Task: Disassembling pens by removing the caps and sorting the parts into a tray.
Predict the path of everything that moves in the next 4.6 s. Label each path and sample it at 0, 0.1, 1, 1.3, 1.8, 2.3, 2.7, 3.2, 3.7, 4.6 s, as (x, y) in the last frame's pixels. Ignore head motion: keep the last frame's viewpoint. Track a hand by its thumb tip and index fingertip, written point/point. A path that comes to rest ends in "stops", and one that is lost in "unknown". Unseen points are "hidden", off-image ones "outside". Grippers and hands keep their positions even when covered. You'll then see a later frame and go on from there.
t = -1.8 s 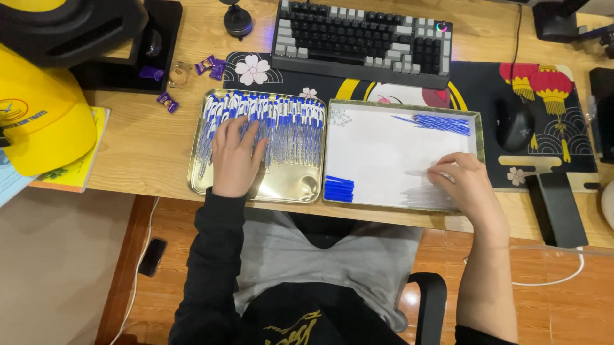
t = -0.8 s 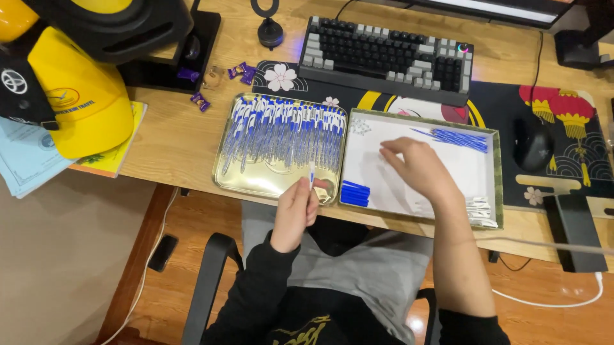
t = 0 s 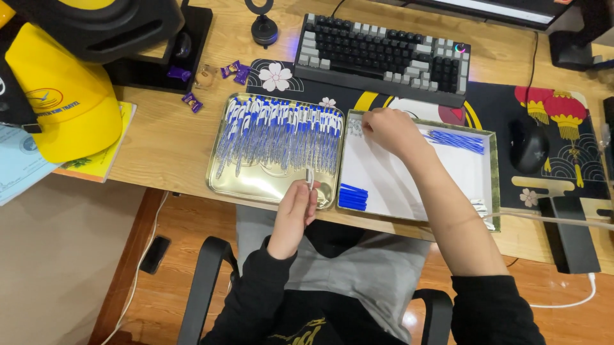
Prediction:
clear pen barrel with white clip: (310, 184) (312, 183) (327, 195) (317, 181) (338, 194) (357, 211) (353, 206) (355, 203) (351, 207) (349, 197)
blue ink refill: hidden hidden hidden hidden hidden hidden hidden hidden (440, 137) (448, 146)
small metal spring: hidden hidden (368, 135) (339, 183) (355, 195) (372, 207) hidden hidden hidden hidden
left hand: (301, 185)/(319, 188) (307, 186)/(321, 186) (328, 201)/(329, 195) (330, 187)/(329, 185) (343, 196)/(345, 208) (364, 217)/(361, 207) (357, 211)/(358, 199) (357, 209)/(360, 195) (354, 212)/(357, 199) (351, 203)/(359, 185)
right hand: (369, 130)/(364, 124) (369, 132)/(366, 125) (379, 127)/(381, 123) (349, 185)/(352, 179) (354, 206)/(351, 201) (377, 204)/(377, 203) (367, 207)/(370, 203) (370, 205)/(364, 200) (438, 145)/(443, 137) (441, 150)/(455, 133)

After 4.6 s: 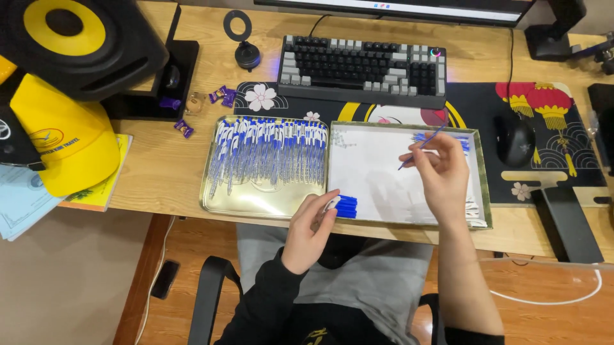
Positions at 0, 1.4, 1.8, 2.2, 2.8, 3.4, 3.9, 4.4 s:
clear pen barrel with white clip: (330, 205) (331, 219) (332, 222) (327, 216) (330, 213) (332, 214) (315, 204) (329, 213)
blue ink refill: (421, 148) (385, 196) (380, 193) (357, 199) hidden hidden hidden hidden
blue pen cap piece: hidden hidden hidden hidden hidden (340, 193) (351, 201) (359, 211)
left hand: (333, 211)/(338, 193) (348, 219)/(348, 211) (348, 223)/(350, 216) (344, 216)/(343, 209) (343, 212)/(342, 207) (347, 215)/(346, 210) (326, 201)/(329, 192) (336, 210)/(346, 203)
right hand: (416, 152)/(426, 135) (380, 196)/(368, 195) (373, 196)/(368, 190) (350, 202)/(346, 198) (351, 187)/(350, 179) (340, 196)/(340, 194) (346, 206)/(341, 197) (353, 216)/(345, 213)

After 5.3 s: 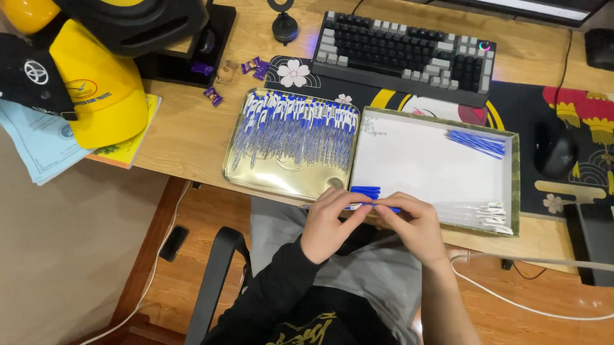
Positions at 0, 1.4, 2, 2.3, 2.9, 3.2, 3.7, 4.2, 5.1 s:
clear pen barrel with white clip: (353, 206) (355, 207) (362, 207) (367, 212) (375, 214) (367, 209) (371, 206) (369, 192) (336, 224)
blue pen cap piece: (384, 207) (381, 204) (378, 202) (382, 206) (385, 211) (385, 209) (384, 205) (384, 191) (353, 221)
left hand: (368, 207)/(370, 201) (373, 209)/(367, 201) (372, 210)/(369, 202) (375, 214)/(372, 206) (375, 218)/(382, 209) (368, 213)/(369, 203) (372, 210)/(375, 200) (364, 195)/(367, 185) (331, 235)/(330, 216)
right hand: (375, 209)/(371, 207) (393, 203)/(391, 197) (389, 202)/(386, 194) (391, 208)/(390, 201) (387, 211)/(389, 202) (390, 211)/(396, 208) (384, 208)/(388, 206) (383, 195)/(386, 194) (367, 216)/(361, 219)

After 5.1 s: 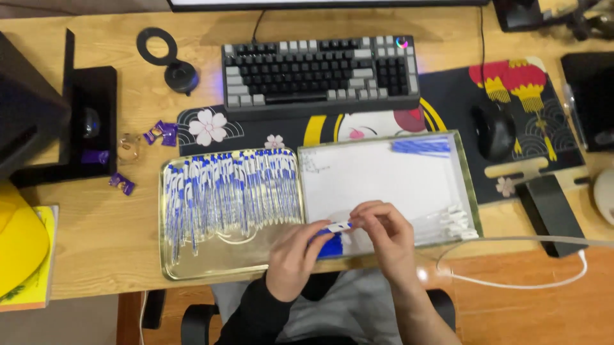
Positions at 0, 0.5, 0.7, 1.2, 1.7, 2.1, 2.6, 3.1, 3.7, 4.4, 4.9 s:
clear pen barrel with white clip: (334, 228) (335, 226) (347, 228) (362, 230) (332, 194) (241, 136) hidden hidden hidden hidden hidden
clear pen barrel with white clip: hidden hidden hidden hidden hidden hidden hidden (445, 203) (348, 239) (318, 235) (319, 237)
left hand: (330, 240)/(327, 221) (330, 231)/(329, 222) (351, 231)/(353, 220) (366, 230)/(365, 221) (333, 200)/(330, 191) (243, 132)/(239, 117) (263, 151)/(260, 140) (277, 184)/(280, 172) (349, 211)/(354, 237) (326, 211)/(333, 216) (329, 211)/(339, 202)
right hand: (364, 217)/(359, 221) (369, 210)/(366, 188) (362, 216)/(372, 178) (391, 216)/(399, 173) (435, 207)/(435, 180) (435, 195)/(440, 177) (416, 187)/(413, 183) (436, 201)/(431, 201) (330, 259)/(324, 254) (380, 135)/(378, 129) (385, 139)/(387, 139)

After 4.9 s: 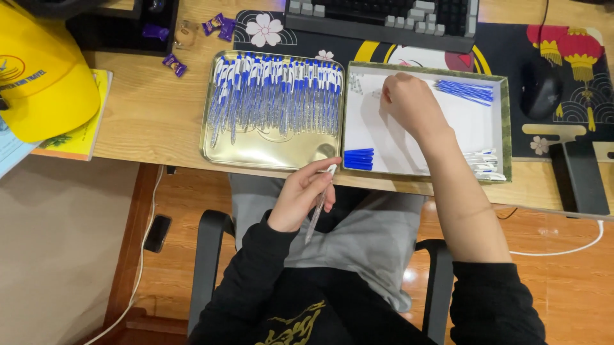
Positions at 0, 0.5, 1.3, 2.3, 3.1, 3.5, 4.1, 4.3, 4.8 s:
clear pen barrel with white clip: (319, 203) (333, 183) (341, 187) (343, 182) (323, 184) (316, 179) (336, 181) (345, 180) (337, 191)
blue ink refill: hidden hidden hidden hidden hidden (470, 82) (408, 164) (400, 167) (392, 173)
small metal spring: (378, 94) (353, 176) (358, 180) hidden hidden hidden hidden hidden hidden
left hand: (330, 175)/(340, 165) (345, 182)/(350, 176) (352, 188)/(360, 178) (357, 185)/(362, 173) (334, 185)/(342, 178) (326, 182)/(335, 172) (350, 177)/(358, 178) (355, 179)/(367, 174) (353, 188)/(355, 184)
right hand: (387, 96)/(389, 96) (357, 178)/(353, 173) (361, 182)/(360, 178) (364, 180)/(359, 176) (472, 89)/(476, 90) (483, 86)/(478, 95) (403, 163)/(396, 154) (398, 171)/(385, 170) (397, 172)/(384, 172)

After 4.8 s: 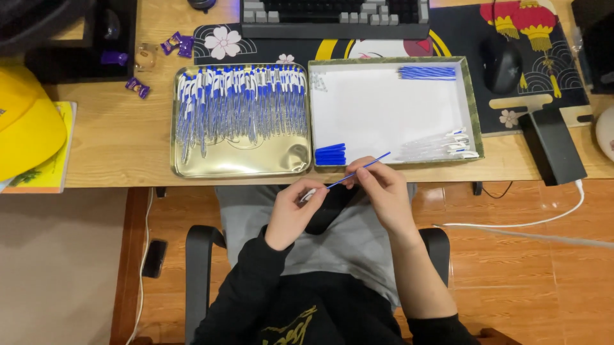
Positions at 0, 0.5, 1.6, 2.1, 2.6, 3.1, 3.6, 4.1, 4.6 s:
clear pen barrel with white clip: (308, 196) (314, 196) (299, 197) (294, 192) (297, 186) (308, 198) (309, 194) stops
blue pen cap piece: hidden hidden (326, 145) (334, 133) (338, 176) (340, 186) (337, 181) (336, 177) (332, 179)
left hand: (324, 191)/(325, 186) (330, 194)/(333, 183) (312, 193)/(319, 183) (308, 189)/(315, 178) (311, 180)/(321, 171) (326, 190)/(332, 185) (328, 187)/(332, 182) (326, 186)/(329, 179) (325, 186)/(328, 174)
right hand: (361, 169)/(350, 171) (357, 168)/(351, 161) (332, 144)/(332, 141) (337, 137)/(340, 132) (342, 181)/(337, 176) (338, 189)/(335, 184) (338, 183)/(333, 175) (335, 181)/(340, 161) (339, 178)/(338, 170)

